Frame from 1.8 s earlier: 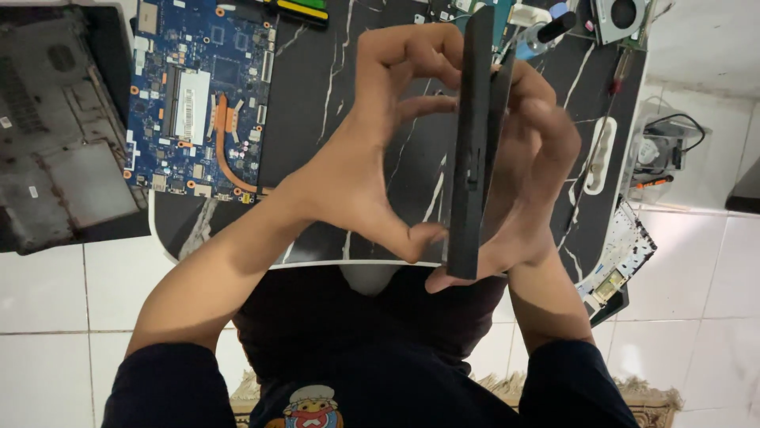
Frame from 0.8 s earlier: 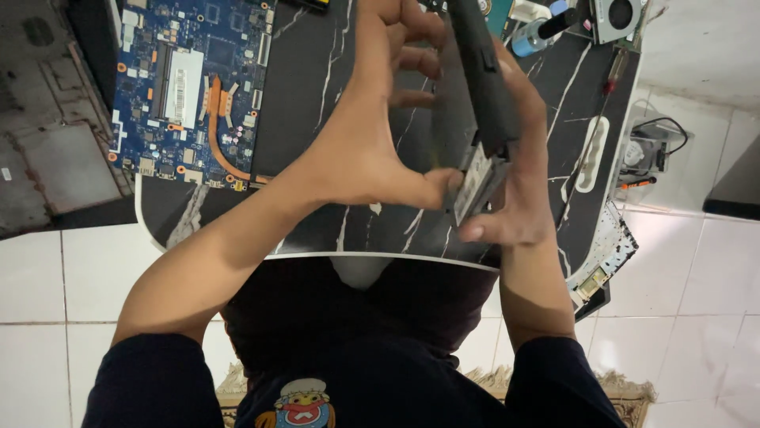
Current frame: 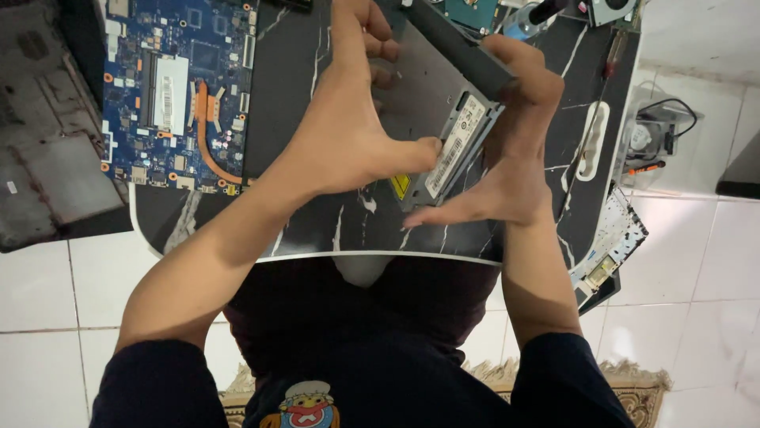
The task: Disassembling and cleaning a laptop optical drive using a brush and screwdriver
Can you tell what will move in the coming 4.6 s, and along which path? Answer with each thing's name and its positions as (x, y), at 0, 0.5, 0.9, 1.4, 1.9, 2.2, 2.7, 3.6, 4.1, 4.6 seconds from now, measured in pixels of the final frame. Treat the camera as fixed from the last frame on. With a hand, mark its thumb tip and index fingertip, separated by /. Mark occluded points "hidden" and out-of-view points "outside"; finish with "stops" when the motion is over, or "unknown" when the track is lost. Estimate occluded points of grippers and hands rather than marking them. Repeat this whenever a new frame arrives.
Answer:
black laptop optical drive body: (444, 105) (436, 105) (388, 63) (387, 62) (393, 64) (399, 61) (406, 85) (431, 133) (436, 142) (435, 142)
left hand: (436, 144)/(389, 40) (427, 137)/(374, 40) (415, 90)/outside (410, 87)/outside (411, 88)/(312, 4) (413, 88)/(318, 14) (386, 53)/(378, 51) (417, 85)/(457, 131) (417, 105)/(453, 132) (418, 103)/(450, 139)
right hand: (411, 223)/(506, 59) (418, 216)/(504, 65) (433, 125)/(440, 123) (435, 124)/(431, 120) (423, 114)/(440, 139) (416, 104)/(442, 139) (395, 227)/(474, 40) (471, 54)/(481, 51) (467, 66)/(479, 24) (470, 57)/(483, 27)

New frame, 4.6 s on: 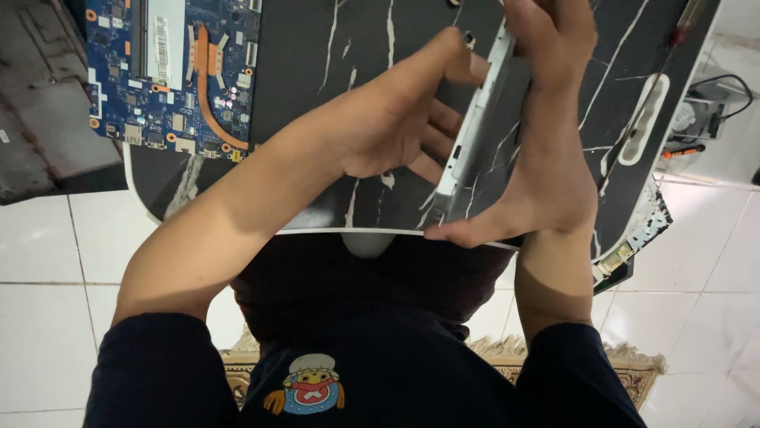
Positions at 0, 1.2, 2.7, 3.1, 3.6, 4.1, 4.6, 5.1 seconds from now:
black laptop optical drive body: (473, 117) (438, 108) (430, 78) (440, 75) (497, 43) (479, 59) (467, 43) (439, 60)
silver metal drive cover: (487, 125) (462, 103) (453, 62) (457, 58) (520, 35) (491, 57) (538, 67) (563, 27)
left hand: (471, 71)/(498, 116) (430, 3)/(482, 86) outside/(458, 10) outside/(491, 3) (512, 110)/outside (499, 168)/outside (505, 132)/outside (428, 175)/(431, 133)
right hand: (521, 12)/outside (479, 187)/outside (497, 184)/(509, 10) (530, 49)/(528, 0) (540, 46)/(527, 18) (505, 66)/(482, 41) (517, 115)/(503, 62) (606, 51)/(601, 53)

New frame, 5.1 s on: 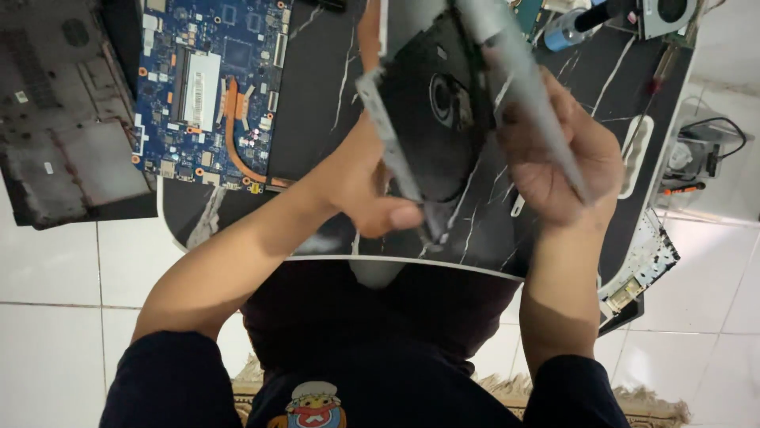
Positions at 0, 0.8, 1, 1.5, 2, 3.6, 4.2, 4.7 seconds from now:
black laptop optical drive body: (430, 113) (455, 134) (425, 156) (405, 165) (406, 174) (393, 182) stops
silver metal drive cover: (528, 89) outside (741, 57) (650, 56) (572, 37) (349, 32) (425, 61) (401, 51)
white toothbrush: (519, 202) (519, 202) (519, 202) (519, 202) hidden (542, 158) (405, 160) (482, 109)
left hand: (413, 210)/(420, 175) (342, 188)/(378, 137) (412, 133)/(434, 108) (413, 128)/(404, 98) (417, 112)/(412, 92) outside (342, 6)/(422, 1) outside
right hand: (565, 109)/(562, 109) (692, 111)/(683, 9) (651, 129)/(673, 111) (584, 86)/(577, 118) (574, 71)/(532, 133) (537, 165)/(544, 170) (433, 169)/(432, 158) (505, 112)/(515, 120)

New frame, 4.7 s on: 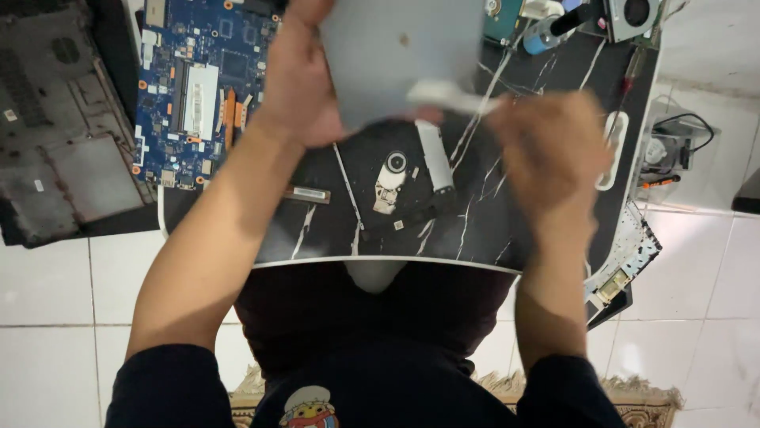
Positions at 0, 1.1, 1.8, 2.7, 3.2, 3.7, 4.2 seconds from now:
silver metal drive cover: (401, 50) (421, 60) (426, 69) (417, 59) (413, 53) stops
white toothbrush: (475, 103) (498, 46) (502, 42) (524, 40) (565, 27) (539, 37) (510, 59)
left hand: outside outside/(437, 14) (380, 11)/(445, 33) outside/(428, 18) outside outside/(427, 9) outside/(422, 9)
right hand: (496, 106)/(505, 113) (531, 55)/(526, 66) (526, 49)/(532, 49) (543, 53)/(552, 41) (582, 44)/(589, 38) (555, 50)/(561, 45) (530, 66)/(537, 66)

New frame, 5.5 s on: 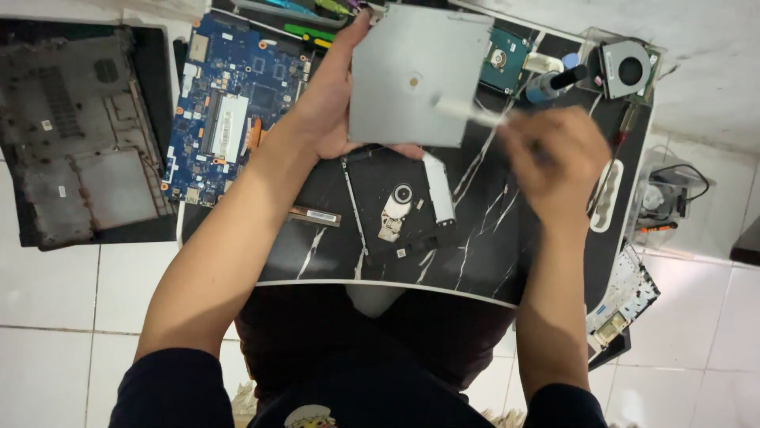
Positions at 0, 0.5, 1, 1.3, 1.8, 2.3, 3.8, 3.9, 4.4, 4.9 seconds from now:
black laptop optical drive body: (398, 202) (398, 202) (398, 202) (398, 202) (398, 202) (398, 202) (398, 202) (398, 202) (405, 199) (410, 186)
silver metal drive cover: (416, 77) (415, 74) (407, 71) (415, 75) (410, 69) (392, 70) (620, 180) (614, 178) (622, 157) (622, 157)
white toothbrush: (489, 118) (506, 123) (438, 138) (421, 143) (507, 127) (577, 119) (544, 211) stops
left hand: (365, 21)/(433, 47) (358, 12)/(424, 33) (357, 15)/(426, 31) (363, 19)/(425, 28) (350, 14)/(417, 26) (337, 0)/(370, 36) (402, 191)/(393, 105) (397, 226)/(397, 117) (361, 232)/(374, 132) (390, 209)/(371, 136)
right hand: (501, 121)/(516, 128) (518, 121)/(526, 120) (460, 134)/(469, 135) (440, 135)/(452, 135) (520, 123)/(529, 121) (573, 113)/(573, 121) (650, 218)/(657, 225) (642, 217)/(648, 221) (453, 251)/(495, 186) (430, 248)/(466, 171)

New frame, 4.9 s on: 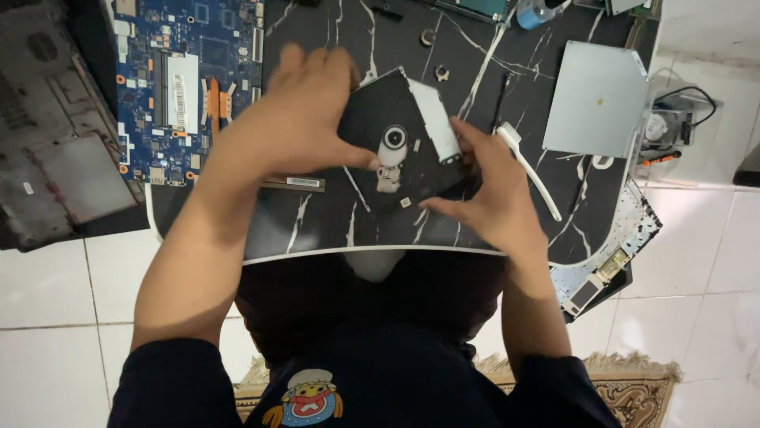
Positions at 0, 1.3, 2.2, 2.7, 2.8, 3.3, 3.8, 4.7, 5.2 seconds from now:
black laptop optical drive body: (394, 143) (464, 50) (466, 60) (457, 70) (456, 67) (436, 82) (437, 60) (436, 53) (423, 42)
white toothbrush: (531, 171) (531, 171) (531, 171) (531, 171) (531, 171) (531, 171) (525, 176) (392, 160) (427, 156)
left hand: (376, 171)/(346, 90) (417, 64)/outside (406, 65)/outside (402, 91)/(416, 1) (404, 92)/(424, 6) (313, 39)/(367, 33) (307, 89)/outside (333, 0)/(387, 57) outside/(373, 4)
right hand: (423, 208)/(456, 119) (541, 97)/(562, 40) (538, 124)/(568, 107) (540, 129)/(564, 83) (536, 120)/(555, 74) (551, 114)/(554, 75) (525, 183)/(534, 167) (429, 179)/(432, 172) (460, 172)/(470, 179)

